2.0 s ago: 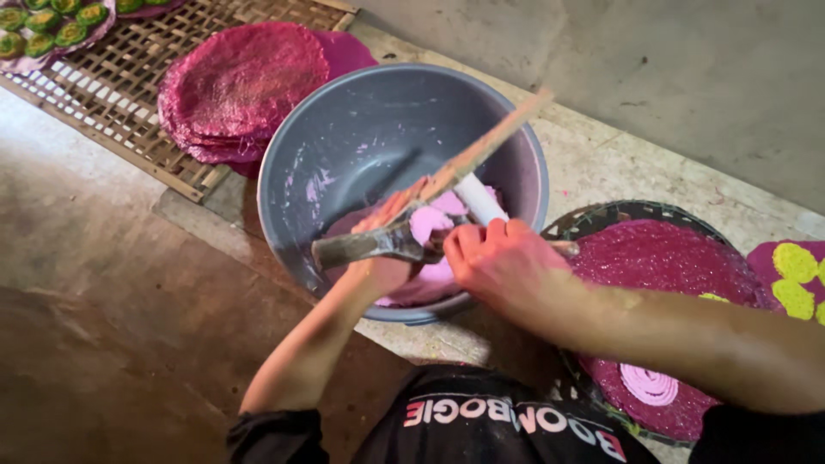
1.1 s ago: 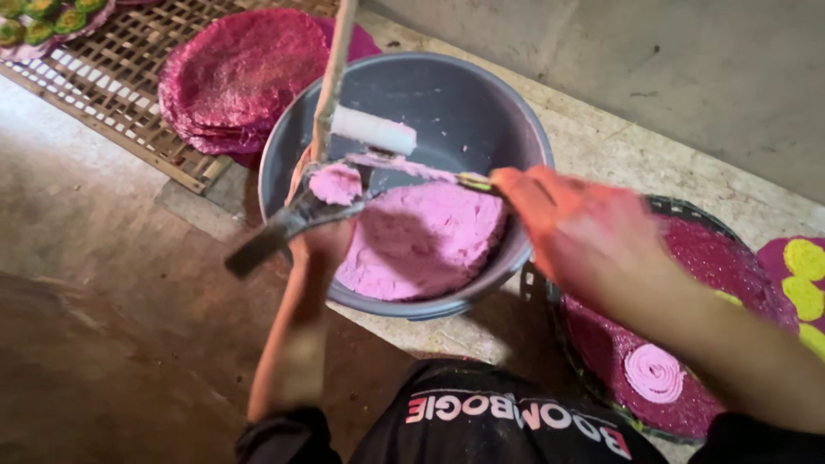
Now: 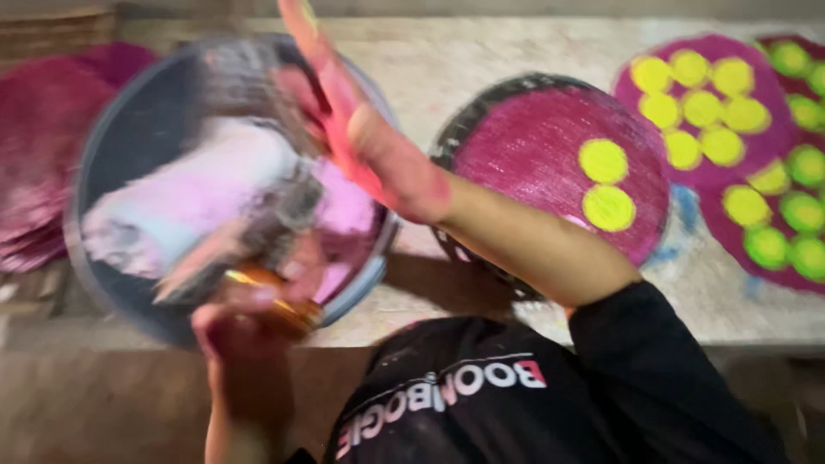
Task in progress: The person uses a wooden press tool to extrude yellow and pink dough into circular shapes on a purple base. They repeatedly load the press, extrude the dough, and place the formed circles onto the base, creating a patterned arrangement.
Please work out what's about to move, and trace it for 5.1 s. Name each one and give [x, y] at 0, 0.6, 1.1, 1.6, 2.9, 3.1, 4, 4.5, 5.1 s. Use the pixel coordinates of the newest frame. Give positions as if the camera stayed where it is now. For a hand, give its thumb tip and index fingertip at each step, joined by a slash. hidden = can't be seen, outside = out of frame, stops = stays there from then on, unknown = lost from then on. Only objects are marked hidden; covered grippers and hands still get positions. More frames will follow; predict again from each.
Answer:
wooden dough press: [239, 206] [543, 233] [657, 175] [620, 193] [577, 178] [570, 193] [681, 108] [723, 130] [712, 155]
thin wooden spatula: [267, 228] [308, 250] stops
small pink dough coil: hidden hidden hidden hidden [566, 217] [566, 217] [544, 224] hidden hidden
left hand: [255, 301]/[285, 256] [539, 229]/[552, 206] [638, 220]/[635, 171] [517, 163]/[523, 139] [453, 139]/[475, 128] [440, 151]/[465, 137] [546, 230]/[552, 201] [470, 175]/[447, 137] [681, 238]/[698, 221]
right hand: [350, 158]/[318, 75] [635, 252]/[622, 208] [739, 191]/[661, 207] [691, 190]/[664, 229] [637, 183]/[614, 201] [626, 196]/[612, 231] [761, 117]/[673, 178] [731, 187]/[702, 227] [740, 267]/[724, 286]

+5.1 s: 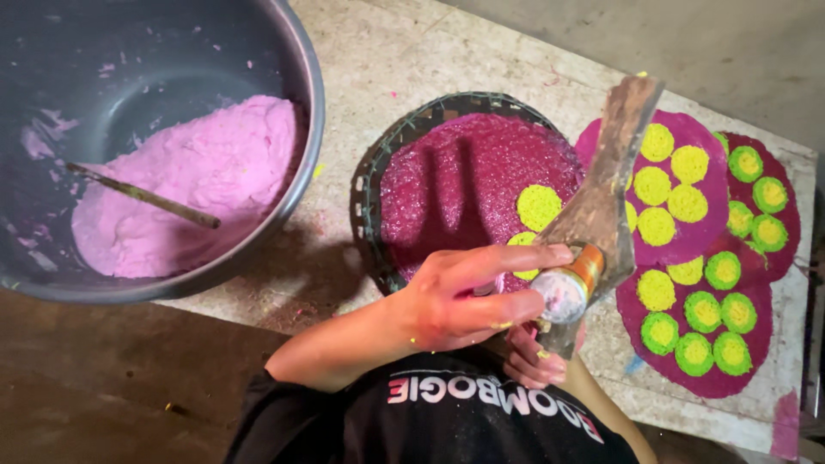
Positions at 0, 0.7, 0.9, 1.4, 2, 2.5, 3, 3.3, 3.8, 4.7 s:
wooden dough press: [593, 238] [582, 238] [582, 233] [520, 225] [476, 225] [473, 228] [446, 210] [467, 241] [492, 199] [523, 248]
left hand: [525, 312]/[537, 304] [537, 312]/[548, 285] [528, 286]/[533, 267] [378, 122]/[472, 88] [359, 156]/[391, 145] [340, 161]/[381, 150] [321, 122]/[346, 122] [330, 165]/[373, 155] [377, 108]/[416, 100] [411, 141]/[450, 143]
right hand: [582, 353]/[561, 366] [574, 350]/[552, 356] [578, 328]/[543, 340] [592, 245]/[530, 261] [527, 241]/[514, 276] [532, 247]/[519, 280] [497, 233]/[491, 247] [523, 259]/[510, 296] [544, 223]/[530, 248] [584, 268]/[564, 305]

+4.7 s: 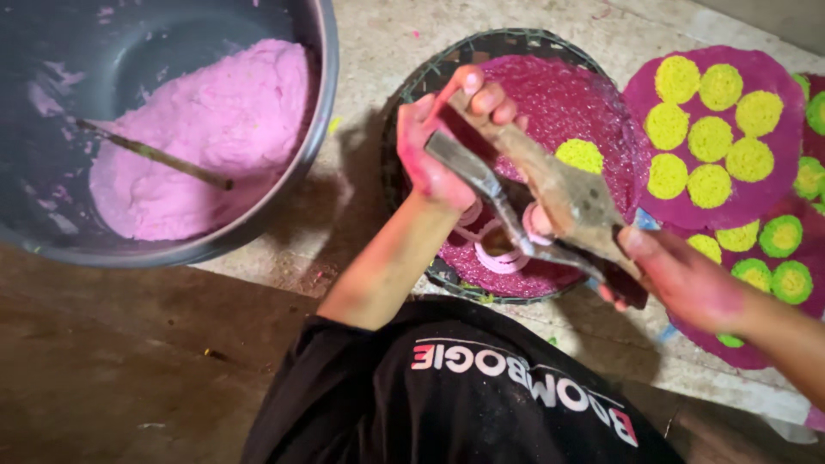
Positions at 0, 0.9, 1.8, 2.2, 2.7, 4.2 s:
wooden dough press: [554, 213] [596, 195] [495, 145] [450, 180] [515, 231] [569, 221]
left hand: [422, 99]/[467, 97] [474, 64]/[526, 52] [367, 27]/[413, 29] [293, 58]/[345, 61] [401, 116]/[466, 108] [489, 210]/[508, 191]
right hand: [625, 231]/[601, 272] [669, 215]/[624, 255] [550, 174]/[546, 204] [509, 202]/[487, 222] [576, 251]/[550, 297] [628, 258]/[584, 288]

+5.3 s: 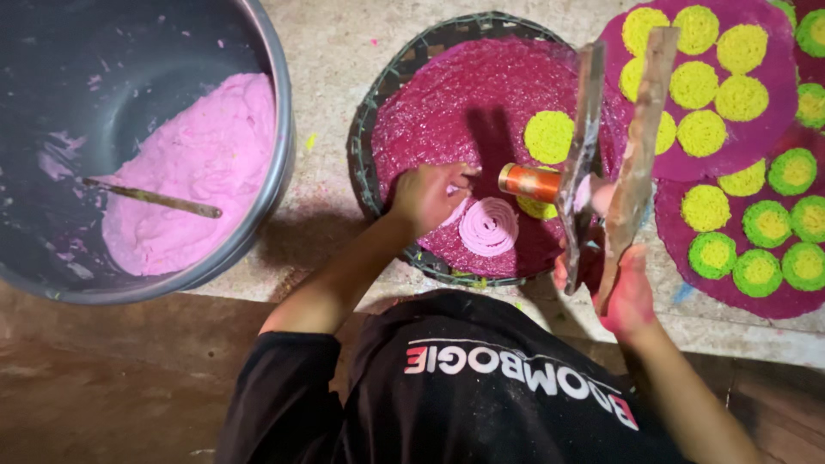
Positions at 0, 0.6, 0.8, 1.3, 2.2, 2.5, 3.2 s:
wooden dough press: [603, 193] [625, 204] [638, 209] [643, 207] [563, 175] [484, 180] [442, 168]
left hand: [466, 193]/[473, 173] [419, 187]/[443, 174] [411, 206]/[431, 184] [444, 215]/[461, 188] [398, 169]/[358, 127] [341, 98]/[386, 102] [305, 101]/[342, 114]
right hand: [648, 248]/[569, 240] [673, 267]/[583, 253] [683, 273]/[591, 246] [688, 272]/[594, 246] [619, 198]/[559, 221] [545, 181]/[533, 229] [491, 180]/[495, 199]

